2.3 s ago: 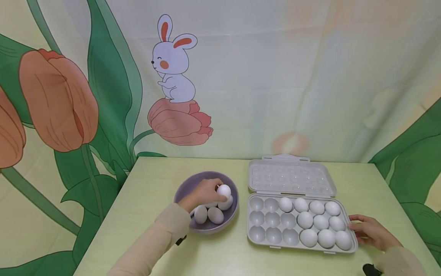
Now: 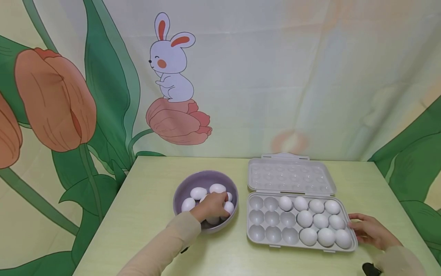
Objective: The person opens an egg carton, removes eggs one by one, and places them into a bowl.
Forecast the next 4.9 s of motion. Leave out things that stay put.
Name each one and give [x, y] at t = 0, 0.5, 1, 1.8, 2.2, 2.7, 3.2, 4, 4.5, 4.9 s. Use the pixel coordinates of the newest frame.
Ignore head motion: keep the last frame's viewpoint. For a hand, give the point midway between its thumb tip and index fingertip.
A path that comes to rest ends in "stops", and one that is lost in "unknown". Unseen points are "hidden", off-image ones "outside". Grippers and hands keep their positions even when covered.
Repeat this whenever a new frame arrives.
white egg: [285, 203] [285, 203] [285, 203] [285, 203] [285, 203] [285, 203] [287, 205] [286, 194] [266, 183] [237, 187]
left hand: [222, 201] [222, 202] [223, 201] [232, 181] [261, 181] [278, 190] [277, 195] [276, 187] [258, 178] [231, 182]

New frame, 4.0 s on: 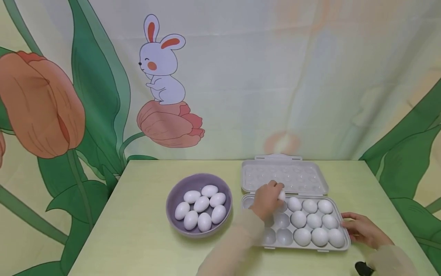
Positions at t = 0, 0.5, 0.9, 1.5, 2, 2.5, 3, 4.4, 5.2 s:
white egg: [280, 194] [260, 184] [231, 189] [208, 211] [200, 220] [199, 222] stops
left hand: [270, 187] [251, 179] [225, 184] [204, 203] [197, 211] [195, 214] stops

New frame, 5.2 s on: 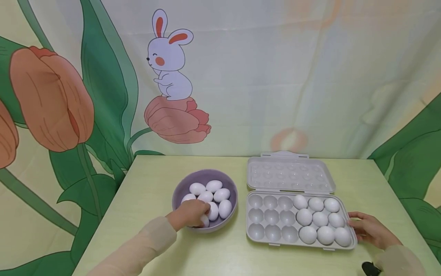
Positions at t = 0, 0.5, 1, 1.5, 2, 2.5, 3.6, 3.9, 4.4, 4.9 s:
white egg: [307, 235] [307, 235] [307, 235] [309, 234] [309, 234] [312, 227] [245, 182] [224, 190] [217, 204] [215, 212]
left hand: [201, 212] [240, 199] [282, 213] [295, 222] [295, 223] [298, 218] [238, 182] [219, 187] [211, 199] [208, 205]

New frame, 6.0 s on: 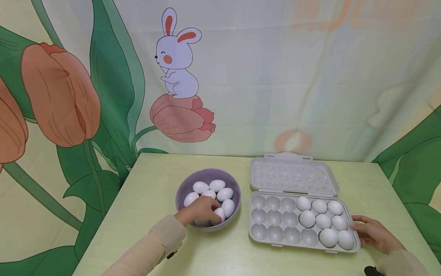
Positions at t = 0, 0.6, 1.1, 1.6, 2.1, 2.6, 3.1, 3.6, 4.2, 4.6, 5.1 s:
white egg: [307, 219] [307, 219] [307, 219] [307, 219] [307, 219] [307, 219] [308, 219] [308, 219] [311, 206] [298, 188] [257, 181]
left hand: [214, 209] [214, 209] [216, 208] [222, 201] [268, 198] [289, 206] [294, 209] [294, 210] [297, 201] [284, 185] [248, 178]

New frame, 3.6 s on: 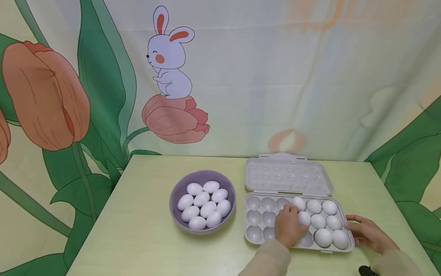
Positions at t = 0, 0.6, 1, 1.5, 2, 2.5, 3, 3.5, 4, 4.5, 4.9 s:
white egg: [303, 219] [306, 206] [293, 189] [252, 182] [225, 193] [226, 200] stops
left hand: [289, 210] [292, 201] [279, 186] [243, 180] [219, 188] [218, 194] [219, 197] [220, 197] [220, 197] [222, 196] [224, 194]

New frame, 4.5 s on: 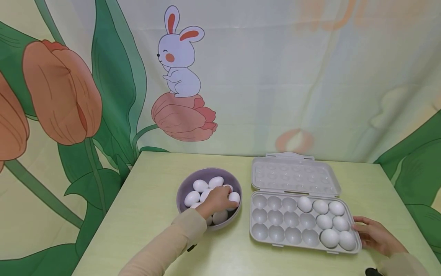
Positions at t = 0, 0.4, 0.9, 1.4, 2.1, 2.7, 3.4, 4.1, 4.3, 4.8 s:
white egg: [305, 204] [305, 204] [305, 204] [305, 204] [304, 204] [305, 205] [303, 204] [293, 169] [280, 155] [231, 154]
left hand: [228, 194] [230, 192] [233, 186] [272, 185] [291, 194] [291, 196] [292, 195] [281, 166] [270, 154] [229, 151]

